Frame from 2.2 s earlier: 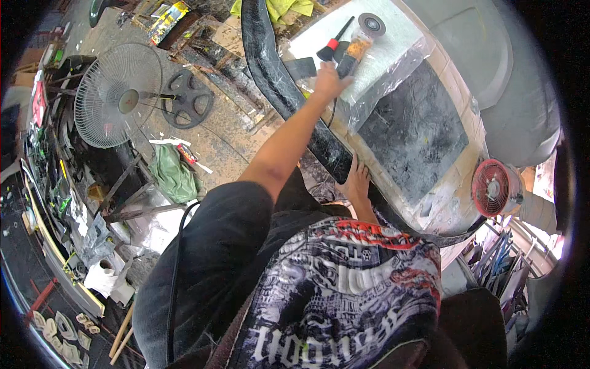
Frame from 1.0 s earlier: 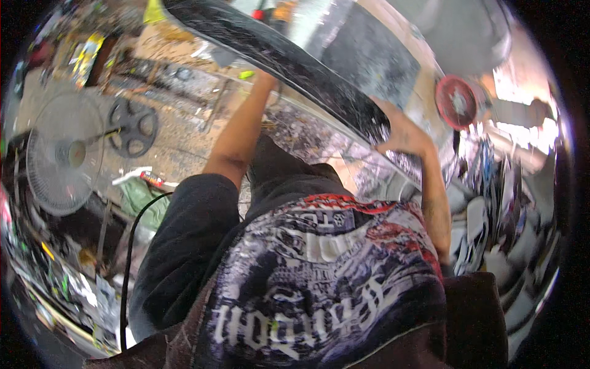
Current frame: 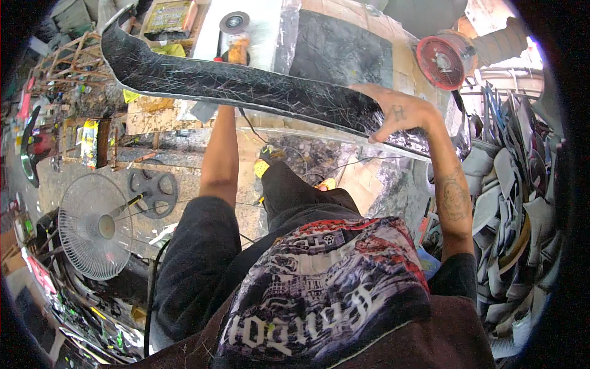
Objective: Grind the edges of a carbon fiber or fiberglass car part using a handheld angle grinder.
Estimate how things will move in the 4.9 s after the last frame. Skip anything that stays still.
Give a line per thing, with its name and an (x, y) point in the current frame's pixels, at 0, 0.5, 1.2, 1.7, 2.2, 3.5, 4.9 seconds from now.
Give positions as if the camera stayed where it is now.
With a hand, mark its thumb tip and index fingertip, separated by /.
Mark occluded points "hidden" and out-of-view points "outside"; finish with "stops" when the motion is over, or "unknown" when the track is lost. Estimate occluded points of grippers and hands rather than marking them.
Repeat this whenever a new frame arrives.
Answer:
orange angle grinder: (238, 48) (228, 185) (256, 249) (285, 251) (288, 241) (317, 251) (362, 217)
long curved black carbon fiber bumper lip: (355, 109) (321, 132) (318, 141) (348, 147) (343, 135) (337, 128) (337, 128)
left hand: (244, 76)/(236, 67) (265, 193)/(252, 180) (291, 287)/(271, 281) (332, 222)/(314, 210) (314, 258)/(291, 252) (303, 262)/(288, 236) (382, 216)/(370, 208)
right hand: (375, 139)/(351, 86) (323, 158)/(312, 113) (318, 167)/(314, 127) (342, 180)/(337, 138) (359, 162)/(356, 129) (338, 278)/(325, 270) (366, 248)/(356, 232)

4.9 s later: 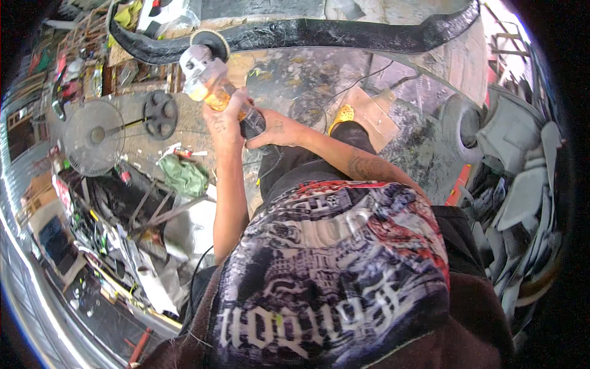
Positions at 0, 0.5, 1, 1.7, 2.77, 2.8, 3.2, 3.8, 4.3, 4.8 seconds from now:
orange angle grinder: (219, 94) (247, 83) (258, 85) (269, 76) (316, 73) (312, 72) (243, 76) (222, 48) (228, 31) (234, 35)
long curved black carbon fiber bumper lip: (293, 33) (293, 33) (294, 40) (302, 39) (308, 39) (307, 38) (299, 37) (291, 35) stops
left hand: (244, 90)/(230, 82) (265, 82)/(252, 73) (274, 91)/(253, 84) (283, 84)/(261, 78) (329, 84)/(302, 73) (326, 84)/(300, 73) (259, 84)/(242, 73) (224, 47)/(236, 48) (241, 35)/(240, 32) (242, 40)/(243, 43)
right hand: (249, 145)/(244, 124) (277, 134)/(270, 113) (397, 58)/(395, 36) (397, 60)/(392, 39) (398, 63)/(391, 41) (398, 62)/(392, 41) (397, 62)/(392, 38) (217, 85)/(227, 81) (195, 52)/(197, 52) (202, 50)/(200, 61)

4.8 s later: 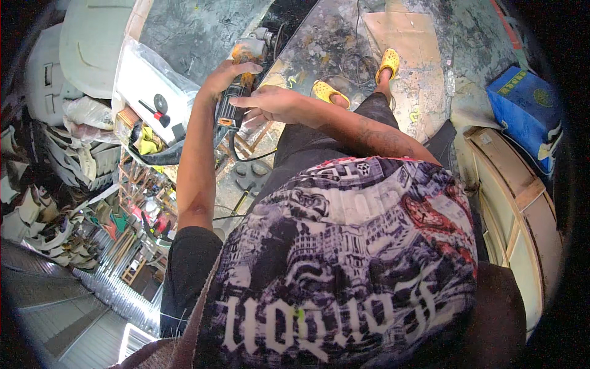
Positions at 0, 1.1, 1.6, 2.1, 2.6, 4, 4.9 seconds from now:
orange angle grinder: (242, 71) (246, 66) (251, 58) (256, 50) (260, 38) (216, 170) (203, 178)
left hand: (253, 68)/(257, 69) (259, 60)/(259, 67) (262, 55)/(261, 62) (270, 47)/(266, 53) (274, 36)/(269, 43) (215, 161)/(217, 157) (206, 170)/(200, 166)
right hand: (233, 106)/(242, 115) (229, 87)/(227, 92) (234, 81)/(230, 88) (241, 71)/(236, 79) (246, 58)/(241, 68) (238, 207)/(245, 187) (244, 187)/(240, 164)

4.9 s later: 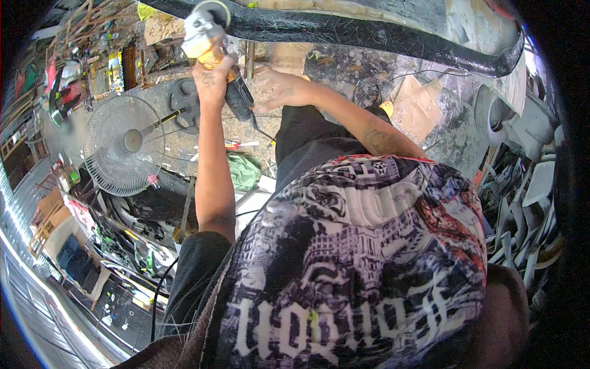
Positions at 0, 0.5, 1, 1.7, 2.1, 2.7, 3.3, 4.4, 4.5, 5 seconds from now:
orange angle grinder: (216, 61) (248, 78) (260, 76) (246, 95) (240, 115) (276, 109) (297, 81) (300, 64) (301, 62) (288, 73)
long curved black carbon fiber bumper lip: (323, 29) (323, 29) (323, 29) (323, 29) (361, 32) (324, 51) (324, 51) (359, 23) stops
left hand: (232, 55)/(224, 46) (263, 83)/(246, 78) (274, 84)/(260, 77) (260, 93)/(245, 90) (250, 110)/(237, 109) (283, 102)/(272, 107) (309, 78)/(296, 86) unknown
right hand: (260, 110)/(261, 82) (403, 116)/(408, 111) (402, 130)/(403, 124) (387, 95)/(391, 86) (320, 24)/(322, 10) (238, 30)/(237, 33) (401, 170)/(376, 212) (280, 8)/(288, 6) stops

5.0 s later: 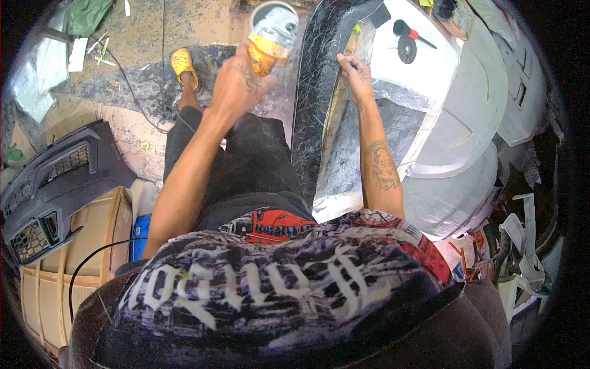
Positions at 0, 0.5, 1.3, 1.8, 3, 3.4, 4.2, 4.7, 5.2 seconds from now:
orange angle grinder: (262, 61) (220, 67) (258, 75) (268, 78) (287, 34) (282, 40) (255, 37) (252, 42) (269, 45)
long curved black carbon fiber bumper lip: (309, 122) (322, 125) (322, 121) (318, 124) (313, 118) (313, 125) (311, 130) (301, 131) (298, 133)
left hand: (271, 75)/(253, 54) (227, 78)/(217, 61) (259, 91)/(246, 67) (263, 97)/(254, 70) (283, 54)/(272, 31) (278, 61)/(265, 38) (258, 57)/(244, 36) (259, 58)/(249, 34) (270, 61)/(258, 35)
right hand: (338, 57)/(337, 61) (351, 64)/(350, 68) (348, 64)/(346, 70) (345, 65)/(343, 72) (339, 65)/(339, 71) (340, 64)/(340, 73) (339, 63)/(339, 69) (328, 59)/(329, 64) (323, 58)/(325, 63)

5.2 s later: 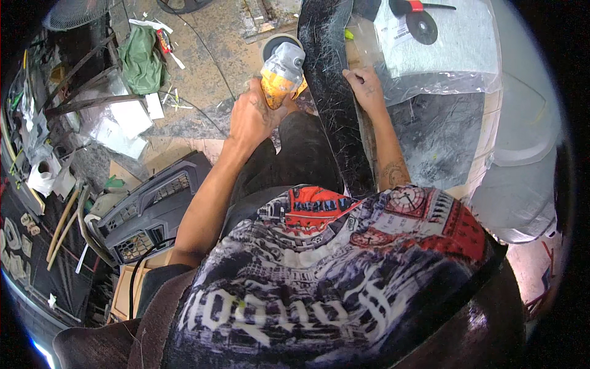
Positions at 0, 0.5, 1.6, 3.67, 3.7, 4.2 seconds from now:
orange angle grinder: (274, 92) (268, 77) (264, 53) (266, 53) (267, 53) (275, 35)
long curved black carbon fiber bumper lip: (348, 148) (348, 147) (337, 130) (347, 141) (347, 141) (349, 133)
left hand: (280, 105)/(262, 88) (274, 91)/(256, 73) (262, 69)/(251, 44) (259, 69)/(255, 46) (259, 69)/(254, 46) (265, 54)/(260, 32)
right hand: (343, 73)/(350, 74) (343, 75)/(349, 76) (338, 75)/(343, 78) (362, 87)/(366, 86) stops

